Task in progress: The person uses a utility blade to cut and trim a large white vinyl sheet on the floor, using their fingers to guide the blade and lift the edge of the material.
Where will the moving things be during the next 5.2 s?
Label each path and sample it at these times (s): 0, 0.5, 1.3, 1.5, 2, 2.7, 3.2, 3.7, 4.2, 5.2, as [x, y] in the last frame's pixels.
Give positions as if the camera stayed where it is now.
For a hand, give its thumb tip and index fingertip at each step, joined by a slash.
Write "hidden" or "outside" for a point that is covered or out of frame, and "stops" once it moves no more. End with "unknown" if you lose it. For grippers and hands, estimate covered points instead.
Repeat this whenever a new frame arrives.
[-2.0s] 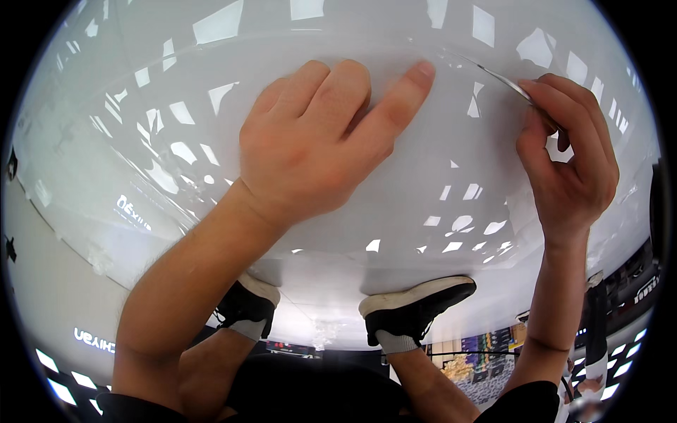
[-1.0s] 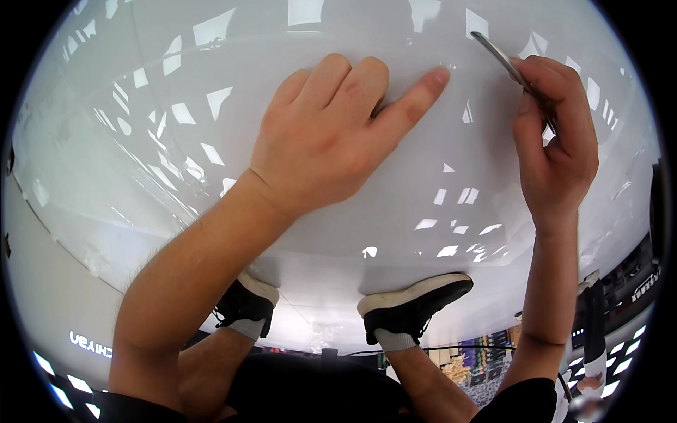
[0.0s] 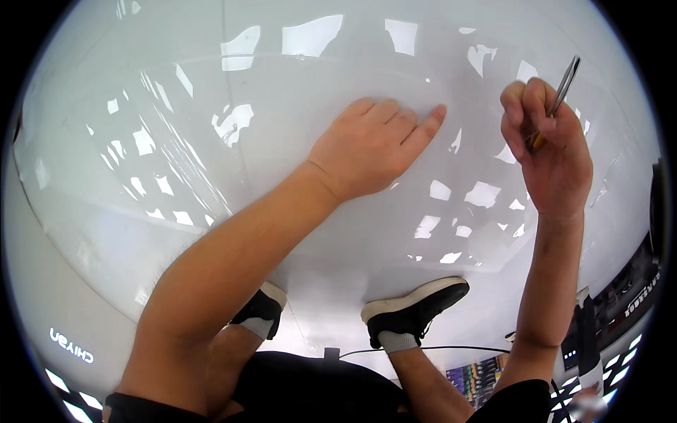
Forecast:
slim metal utility knife: [556, 100] [463, 360] [495, 254] [468, 264] [495, 292] [471, 267] [474, 250] [475, 251] [484, 245] [499, 253]
left hand: [402, 135]/[440, 112] [391, 109]/[429, 92] [357, 256]/[392, 220] [354, 256]/[398, 216] [384, 234]/[441, 217] [432, 260]/[457, 252] [442, 246]/[470, 242] [442, 246]/[472, 244] [448, 245]/[477, 240] [449, 242]/[474, 236]
right hand: [542, 124]/[539, 131] [455, 360]/[454, 363] [494, 263]/[495, 255] [468, 271]/[468, 261] [496, 299]/[498, 290] [471, 276]/[471, 270] [472, 256]/[476, 253] [475, 257]/[477, 254] [482, 253]/[481, 246] [484, 251]/[486, 242]

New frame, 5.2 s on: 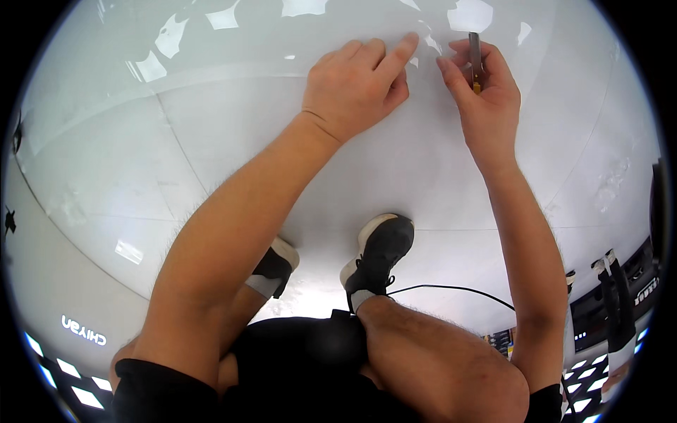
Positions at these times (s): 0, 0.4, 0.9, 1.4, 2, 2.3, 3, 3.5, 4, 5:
slim metal utility knife: [476, 66] [440, 31] [431, 25] [508, 56] [469, 83] [472, 76] [467, 72] [469, 64] [464, 70] [462, 67]
left hand: [392, 67]/[418, 38] [393, 69]/[409, 33] [394, 66]/[405, 31] [394, 60]/[421, 27] [390, 70]/[439, 52] [394, 73]/[446, 53] [394, 72]/[445, 51] [396, 72]/[443, 49] [396, 73]/[442, 49] [394, 67]/[444, 43]
right hand: [444, 58]/[447, 52] [422, 38]/[427, 28] [422, 35]/[429, 29] [478, 48]/[476, 54] [470, 101]/[468, 81] [473, 86]/[473, 81] [468, 82]/[468, 76] [468, 73]/[467, 69] [464, 79]/[465, 77] [463, 74]/[461, 72]

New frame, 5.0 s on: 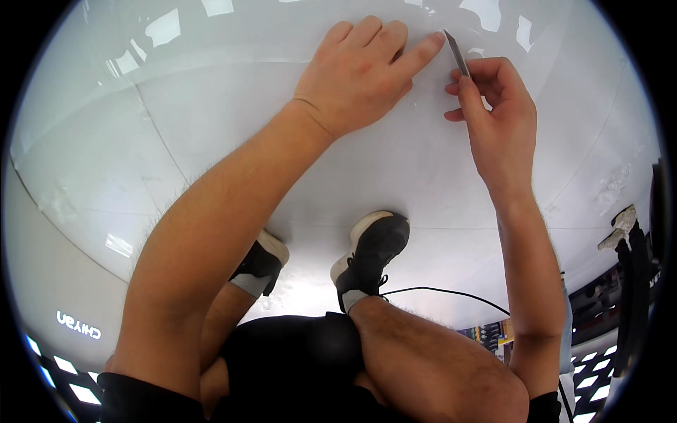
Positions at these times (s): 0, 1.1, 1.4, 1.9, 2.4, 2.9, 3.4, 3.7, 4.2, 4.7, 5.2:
slim metal utility knife: [463, 68] [449, 64] [454, 66] [484, 55] [466, 17] [450, 38] [498, 45] [513, 39] [490, 135] [487, 142] [466, 148]
left hand: [389, 64]/[445, 41] [385, 65]/[438, 42] [387, 64]/[439, 40] [398, 47]/[445, 28] [398, 46]/[424, 24] [399, 45]/[424, 24] [398, 57]/[456, 34] [400, 61]/[446, 38] [391, 58]/[436, 45] [400, 63]/[440, 55] [403, 65]/[448, 60]
right hand: [464, 76]/[462, 73] [447, 75]/[445, 69] [451, 76]/[449, 68] [469, 60]/[476, 41] [444, 28]/[454, 31] [440, 53]/[447, 47] [477, 41]/[481, 47] [487, 23]/[478, 34] [475, 142]/[475, 148] [469, 146]/[462, 143] [453, 152]/[450, 144]

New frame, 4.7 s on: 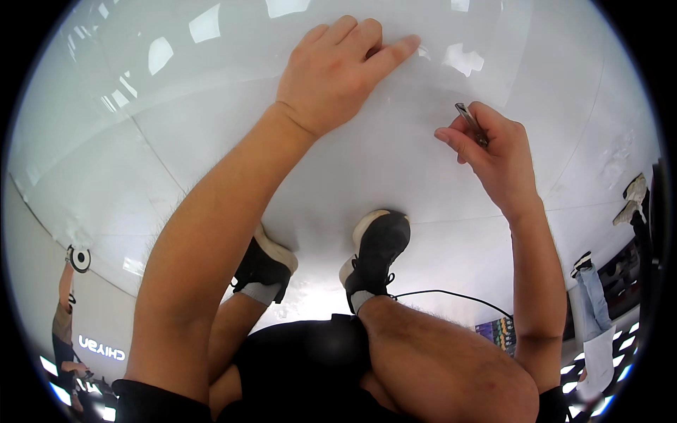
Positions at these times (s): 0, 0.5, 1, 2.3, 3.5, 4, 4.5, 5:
slim metal utility knife: [473, 125] [451, 134] [463, 77] [467, 59] [479, 54] [398, 130] [525, 101] [559, 236]
left hand: [370, 60]/[407, 45] [374, 61]/[416, 48] [373, 59]/[425, 44] [375, 55]/[435, 38] [377, 60]/[422, 38] [370, 58]/[389, 41] [289, 68]/[334, 29] [199, 97]/[222, 57]
right hand: [455, 132]/[448, 130] [438, 140]/[434, 133] [461, 96]/[457, 74] [464, 72]/[460, 53] [451, 58]/[450, 61] [408, 139]/[405, 124] [523, 128]/[526, 97] [551, 246]/[548, 239]

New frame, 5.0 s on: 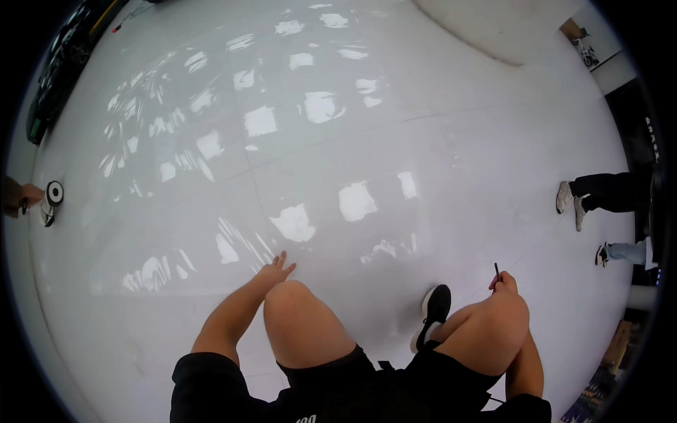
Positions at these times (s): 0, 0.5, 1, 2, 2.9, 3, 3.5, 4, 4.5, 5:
slim metal utility knife: [497, 275] [462, 181] [445, 152] [424, 42] [397, 152] [397, 160] [379, 125] [396, 130] [373, 119] [370, 123]
large glossy vinyl sheet: [254, 143] [254, 143] [254, 143] [254, 143] [254, 143] [254, 143] [343, 196] [349, 187] [360, 183] [359, 186]
left hand: [283, 286]/[293, 266] [256, 290]/[267, 272] [357, 239]/[332, 217] [341, 248]/[330, 218] [393, 198]/[385, 188] [398, 178]/[388, 168] [388, 166]/[377, 156] [376, 140]/[378, 142] [380, 136]/[380, 142] [380, 131]/[380, 134]
right hand: [498, 284]/[493, 282] [462, 182]/[464, 175] [445, 160]/[448, 161] [418, 47]/[427, 56] [397, 151]/[397, 142] [398, 159]/[397, 150] [382, 129]/[387, 123] [398, 131]/[396, 129] [379, 127]/[377, 125] [377, 130]/[377, 125]

